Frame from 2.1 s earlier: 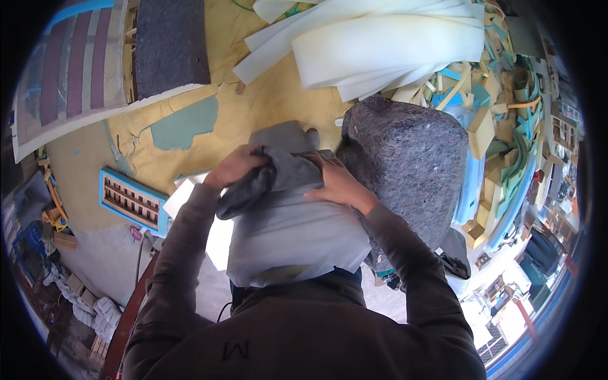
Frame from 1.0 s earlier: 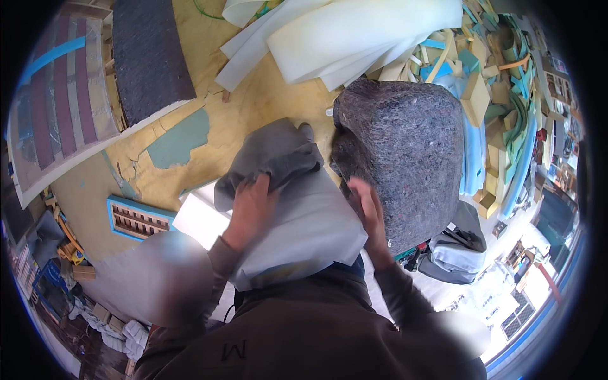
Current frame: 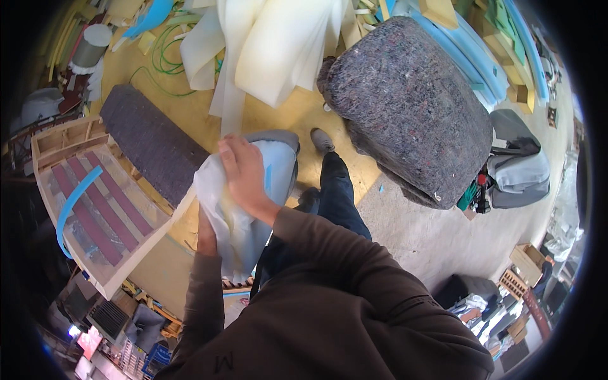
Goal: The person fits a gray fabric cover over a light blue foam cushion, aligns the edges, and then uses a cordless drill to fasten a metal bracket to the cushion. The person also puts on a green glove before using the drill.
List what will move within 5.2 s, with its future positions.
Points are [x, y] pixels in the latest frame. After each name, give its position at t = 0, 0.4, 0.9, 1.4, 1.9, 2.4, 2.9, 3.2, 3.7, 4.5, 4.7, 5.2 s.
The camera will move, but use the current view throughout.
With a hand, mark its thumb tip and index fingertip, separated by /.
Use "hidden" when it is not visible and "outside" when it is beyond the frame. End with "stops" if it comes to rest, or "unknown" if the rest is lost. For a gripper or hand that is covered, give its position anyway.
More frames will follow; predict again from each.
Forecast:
gray fabric cover: [275, 137] [264, 155] [252, 177] [264, 178] [272, 146] [282, 145] [268, 147] [268, 144] [259, 164] [262, 178] [257, 181] [252, 183]
light blue foam cushion: [245, 204] [242, 211] [289, 222] [305, 213] [309, 205] [278, 218] [254, 218] [253, 218] [255, 228] [286, 240] [286, 241] [273, 252]
left hand: [211, 196]/[218, 180] [238, 184]/[228, 168] [289, 186]/[274, 171] [282, 188]/[272, 178] [260, 151]/[244, 138] [285, 159]/[278, 145] [259, 162]/[252, 143] [261, 151]/[256, 137] [244, 188]/[244, 170] [286, 207]/[282, 194] [282, 210]/[280, 196] [281, 206]/[280, 193]
right hand: [224, 150]/[224, 148] [252, 135]/[233, 139] [270, 168]/[292, 141] [294, 176]/[325, 155] [311, 183]/[334, 161] [273, 191]/[288, 173] [244, 198]/[260, 178] [240, 204]/[257, 184] [247, 223]/[260, 203] [297, 217]/[308, 200] [296, 218]/[308, 202] [280, 230]/[291, 212]

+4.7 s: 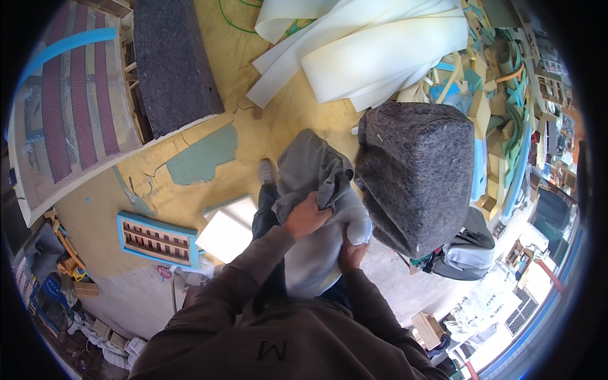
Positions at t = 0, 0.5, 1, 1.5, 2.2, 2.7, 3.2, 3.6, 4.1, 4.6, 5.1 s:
gray fabric cover: [311, 169] [314, 171] [330, 172] [350, 165] [340, 162] [330, 158] [341, 166] [344, 167] [343, 161] [362, 167] [364, 162]
light blue foam cushion: [319, 242] [307, 250] [311, 242] [320, 230] [316, 209] [325, 221] [324, 227] [317, 234] [301, 232] [317, 226] [334, 229]
left hand: [331, 212]/[324, 195] [337, 208]/[340, 196] [334, 198]/[332, 187] [352, 182]/[339, 176] [326, 182]/[319, 159] [328, 188]/[332, 166] [334, 188]/[341, 168] [344, 191]/[349, 170] [344, 180]/[345, 162] [358, 175]/[355, 163] [362, 174]/[361, 159]
right hand: [344, 225]/[359, 215] [326, 231]/[344, 218] [321, 224]/[342, 210] [328, 203]/[348, 192] [296, 187]/[311, 171] [315, 164]/[321, 147] [331, 176]/[344, 163] [336, 178]/[344, 167] [334, 167]/[334, 162] [358, 181]/[350, 179] [359, 190]/[370, 189]

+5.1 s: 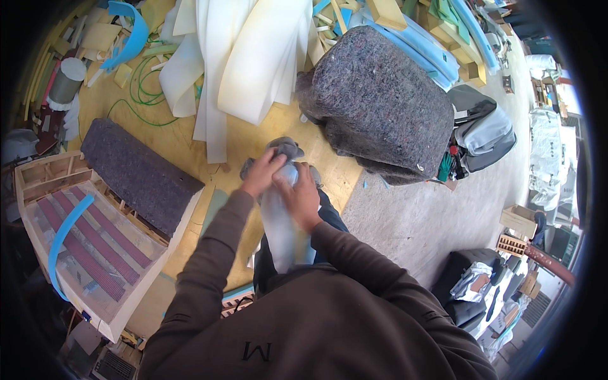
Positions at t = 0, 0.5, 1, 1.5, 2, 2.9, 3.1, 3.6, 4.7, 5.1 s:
gray fabric cover: [282, 149] [273, 150] [271, 156] [267, 167] [258, 168] [252, 172] [260, 168] [270, 166] [270, 171] [276, 171]
light blue foam cushion: [285, 217] [290, 215] [291, 216] [282, 229] [278, 216] [274, 215] [275, 217] [274, 222] [276, 222] [281, 226]
left hand: [284, 160]/[281, 148] [270, 180]/[265, 175] [260, 187]/[263, 184] [276, 185]/[267, 181] [266, 192]/[248, 193] [268, 193]/[257, 194] [274, 183]/[263, 183] [280, 193]/[265, 176] [276, 191]/[263, 182] [258, 201]/[260, 186]
right hand: [276, 177]/[295, 166] [293, 176]/[304, 166] [290, 178]/[300, 171] [273, 192]/[281, 179] [261, 202]/[262, 180] [264, 167]/[256, 157] [277, 171]/[271, 151] [290, 171]/[290, 157] [289, 182]/[293, 163] [302, 180]/[304, 161]

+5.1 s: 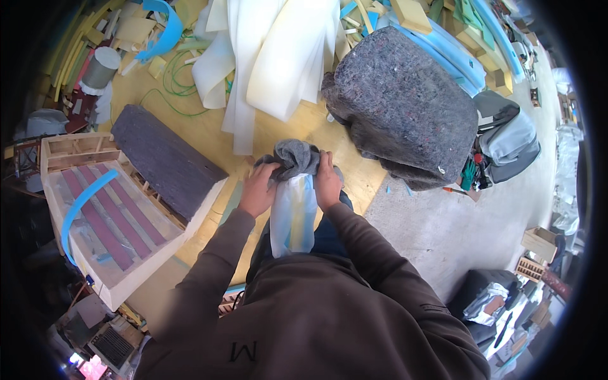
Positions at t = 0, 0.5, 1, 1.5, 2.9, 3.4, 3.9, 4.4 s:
gray fabric cover: [294, 158] [309, 159] [304, 158] [312, 147] [322, 158] [306, 159] [300, 150] [289, 153]
light blue foam cushion: [293, 213] [314, 214] [306, 210] [318, 205] [333, 210] [317, 209] [304, 208] [293, 205]
left hand: [273, 185]/[276, 170] [305, 193]/[298, 171] [302, 189]/[295, 174] [310, 174]/[304, 160] [314, 191]/[316, 186] [297, 196]/[292, 189] [300, 168]/[289, 174] [291, 181]/[282, 175]
right hand: [319, 169]/[322, 151] [336, 172]/[342, 157] [319, 177]/[330, 158] [323, 175]/[343, 167] [335, 182]/[349, 174] [310, 185]/[328, 171] [301, 185]/[316, 174] [291, 186]/[296, 169]

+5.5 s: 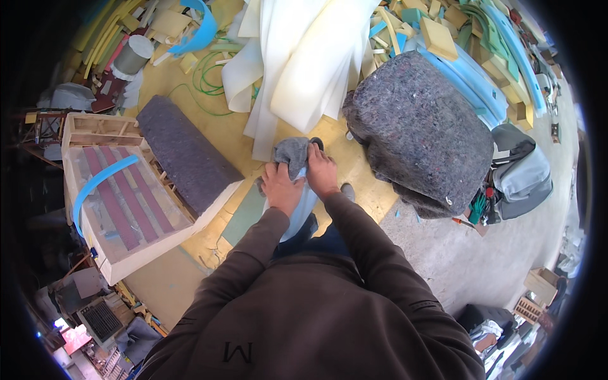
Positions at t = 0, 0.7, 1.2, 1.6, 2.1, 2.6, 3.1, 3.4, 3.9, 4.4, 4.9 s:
gray fabric cover: [294, 154] [300, 160] [300, 162] [301, 154] [313, 145] [324, 126] [328, 129] [324, 130] [327, 143] stops
light blue foam cushion: [297, 204] [291, 209] [295, 205] [293, 191] [308, 180] [327, 169] [326, 174] [325, 172] [340, 174] [340, 186] [337, 190]
left hand: [301, 180]/[285, 165] [290, 192]/[278, 177] [311, 211]/[304, 189] [308, 201]/[308, 179] [323, 183]/[321, 166] [311, 161]/[313, 155] [313, 160]/[313, 152] [307, 166]/[312, 163] [319, 183]/[315, 174] [319, 192]/[314, 184] [320, 187]/[318, 178]
right hand: [309, 162]/[310, 146] [318, 180]/[318, 178] [323, 175]/[323, 169] [320, 174]/[322, 173] [331, 174]/[333, 172] [325, 169]/[346, 160] [324, 171]/[342, 163] [324, 167]/[344, 159] [343, 166]/[355, 157] [337, 181]/[342, 174] [335, 180]/[336, 174]

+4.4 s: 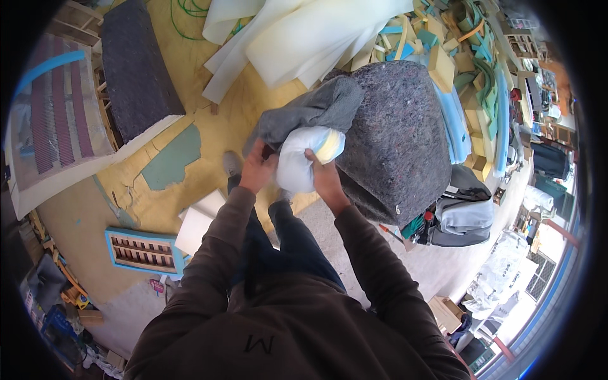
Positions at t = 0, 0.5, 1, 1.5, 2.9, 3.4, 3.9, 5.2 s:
gray fabric cover: [309, 111] [311, 109] [305, 114] [284, 107] [251, 86] [227, 95] [262, 88] [569, 184]
light blue foam cushion: [306, 157] [307, 160] [300, 157] [288, 140] [251, 125] [240, 134] [251, 157] hidden
left hand: [278, 155]/[274, 144] [282, 150]/[283, 139] [286, 146]/[285, 153] [274, 153]/[261, 163] [235, 145]/[228, 139] [229, 146]/[215, 152] [234, 187]/[208, 190] unknown
right hand: [307, 150]/[311, 144] [313, 148]/[310, 141] [293, 149]/[309, 142] [277, 141]/[297, 136] [232, 126]/[255, 121] [241, 114]/[240, 114] [280, 133]/[272, 118] [580, 203]/[568, 200]

